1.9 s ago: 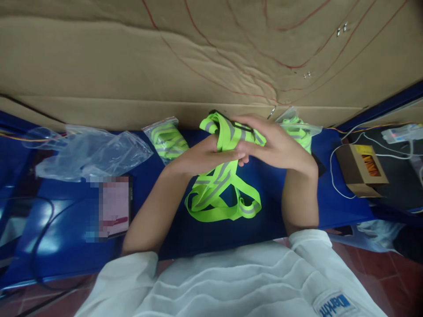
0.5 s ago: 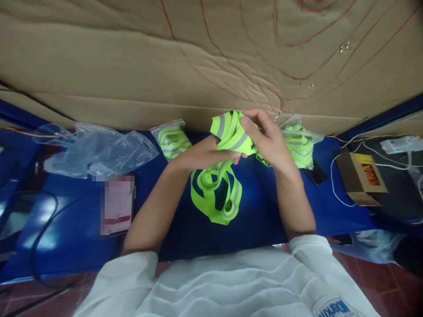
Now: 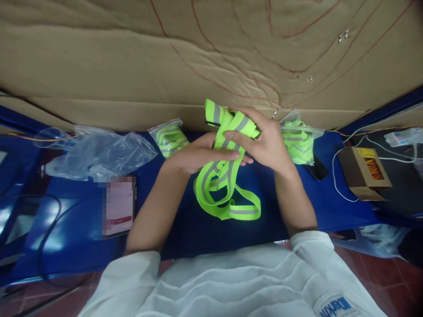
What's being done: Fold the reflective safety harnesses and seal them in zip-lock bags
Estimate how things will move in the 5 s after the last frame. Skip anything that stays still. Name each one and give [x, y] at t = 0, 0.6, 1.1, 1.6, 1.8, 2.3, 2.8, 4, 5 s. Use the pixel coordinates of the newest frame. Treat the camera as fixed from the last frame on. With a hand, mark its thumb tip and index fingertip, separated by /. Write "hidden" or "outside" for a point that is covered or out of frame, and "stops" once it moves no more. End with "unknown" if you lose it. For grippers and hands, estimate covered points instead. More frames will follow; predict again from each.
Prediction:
neon green reflective safety harness: [228, 151] [256, 124] [244, 138] [231, 142] [230, 141] [240, 138] [236, 145] [226, 187] [223, 185]
left hand: [244, 156]/[247, 151] [266, 165]/[264, 149] [251, 162]/[252, 155] [247, 166]/[244, 156] [248, 162]/[247, 147] [256, 163]/[254, 153] [254, 165]/[246, 170] [235, 199]/[236, 186] [226, 207]/[231, 191]
right hand: [224, 134]/[226, 111] [249, 120]/[261, 76] [255, 108]/[249, 115] [226, 156]/[223, 113] [223, 143]/[221, 115] [237, 120]/[243, 113] [237, 116]/[242, 121] [232, 159]/[225, 176] [218, 195]/[225, 168]

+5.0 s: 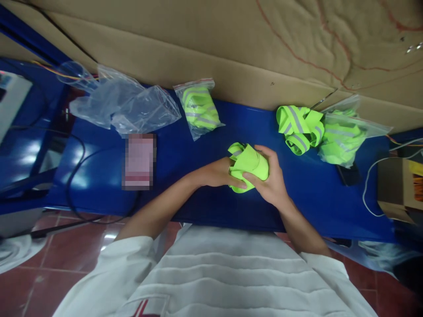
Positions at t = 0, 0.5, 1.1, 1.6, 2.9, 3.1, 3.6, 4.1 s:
neon green reflective safety harness: [248, 166] [251, 162] [252, 167] [245, 168] [251, 168] [257, 162] [257, 164] [256, 168]
clear zip-lock bag: [149, 109] [149, 109] [149, 109] [149, 109] [149, 109] [151, 107] [163, 117] [227, 168]
left hand: [248, 189]/[253, 175] [253, 179]/[235, 153] [247, 191]/[241, 139] [144, 191]/[133, 171] [225, 182]/[217, 140] [174, 123]/[151, 86] [176, 134]/[158, 84] [229, 180]/[232, 144]
right hand: [241, 176]/[254, 148] [255, 162]/[253, 158] [250, 164]/[246, 157] [245, 167]/[245, 162] [249, 172]/[251, 154] [253, 167]/[258, 150] [254, 168]/[261, 149] [250, 172]/[258, 153]

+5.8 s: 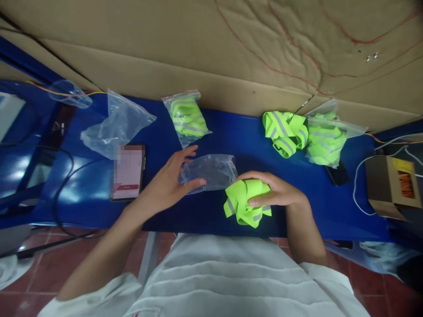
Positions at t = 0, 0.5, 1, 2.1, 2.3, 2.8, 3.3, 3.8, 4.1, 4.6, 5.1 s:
neon green reflective safety harness: [247, 201] [272, 175] [250, 173] [246, 189] [244, 181] [239, 175] [236, 178] [232, 176] [235, 178] [234, 176] [231, 175]
clear zip-lock bag: [209, 173] [211, 174] [216, 174] [210, 185] [205, 179] [202, 173] stops
left hand: [205, 178]/[196, 148] [212, 199]/[212, 174] [232, 186]/[224, 152] [242, 208]/[236, 169] [239, 195]/[236, 160] [234, 187]/[233, 155] [235, 194]/[234, 159] [232, 182]/[231, 152] [236, 189]/[235, 155] [235, 184]/[233, 152] [234, 192]/[238, 159]
right hand: [249, 205]/[234, 183] [270, 175]/[268, 153] [247, 169]/[248, 156] [244, 183]/[239, 175] [242, 175]/[240, 161] [242, 171]/[240, 156] [236, 172]/[235, 164] [231, 174]/[228, 160] [237, 170]/[233, 166] [229, 177]/[228, 163] [228, 177]/[223, 171]

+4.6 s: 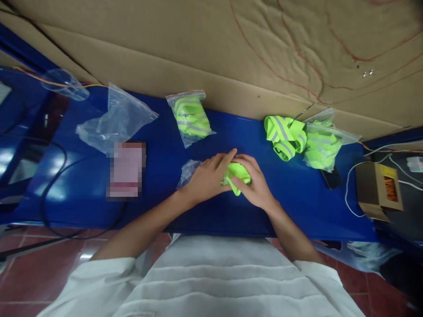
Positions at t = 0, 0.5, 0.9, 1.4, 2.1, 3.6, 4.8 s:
neon green reflective safety harness: [237, 177] [234, 176] [233, 176] [228, 183] [212, 186] [204, 194] [222, 204]
clear zip-lock bag: [204, 174] [204, 174] [202, 174] [205, 179] [202, 185] [205, 193] [222, 200]
left hand: [237, 185]/[236, 154] [235, 193]/[242, 160] [238, 187]/[242, 158] [240, 191]/[244, 166] [232, 188]/[243, 165] [225, 177]/[212, 170] [221, 176]/[218, 159]
right hand: [233, 178]/[232, 164] [231, 178]/[226, 171] [237, 175]/[240, 173] [235, 173]/[232, 178] [227, 188]/[225, 193] [230, 198]/[233, 175] [246, 193]/[247, 188]

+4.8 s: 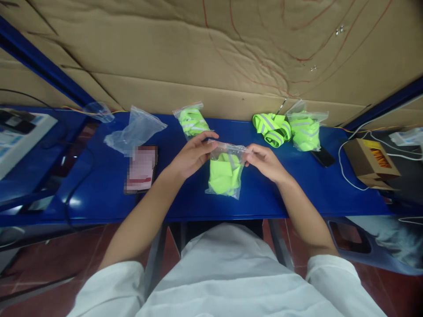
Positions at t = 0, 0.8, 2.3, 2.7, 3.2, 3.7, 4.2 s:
neon green reflective safety harness: [225, 174] [230, 168] [229, 169] [230, 170] [223, 183] stops
clear zip-lock bag: [225, 171] [231, 165] [229, 167] [231, 168] [223, 179] [226, 178] [226, 181]
left hand: [220, 145]/[217, 138] [220, 140]/[221, 143] [223, 146]/[225, 148] [224, 147]/[224, 150] [226, 151]/[226, 157] [228, 155]/[228, 159] [229, 160]/[228, 164]
right hand: [242, 157]/[244, 161] [248, 146]/[250, 150] [240, 146]/[243, 158] [242, 148]/[243, 154] [243, 158]/[245, 164] [242, 163]/[243, 163] [241, 163]/[246, 166]

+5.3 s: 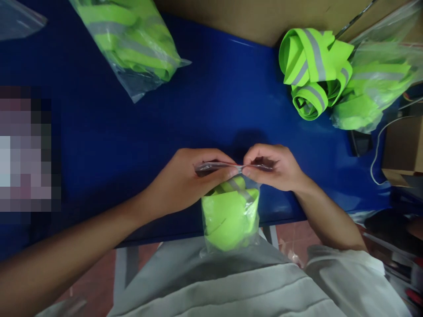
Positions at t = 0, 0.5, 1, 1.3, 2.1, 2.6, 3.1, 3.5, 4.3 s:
neon green reflective safety harness: [230, 214] [230, 213] [231, 212] [231, 212] [232, 209] [237, 212] [240, 203] [239, 196] outside
clear zip-lock bag: [230, 209] [230, 208] [230, 208] [231, 208] [231, 205] [237, 207] [239, 197] [238, 191] outside
left hand: [241, 170]/[238, 173] [239, 168]/[234, 173] [235, 167]/[234, 171] [236, 168]/[233, 171] [228, 162]/[232, 168] [229, 165]/[242, 163] [227, 157]/[234, 164] [228, 152]/[233, 158] [172, 96]/[196, 103]
right hand: [242, 174]/[247, 172] [239, 177]/[241, 173] [238, 178]/[243, 175] [238, 172]/[239, 169] [240, 173]/[240, 167] [248, 172]/[249, 168] [251, 166]/[253, 161] [257, 159]/[260, 155] [394, 98]/outside

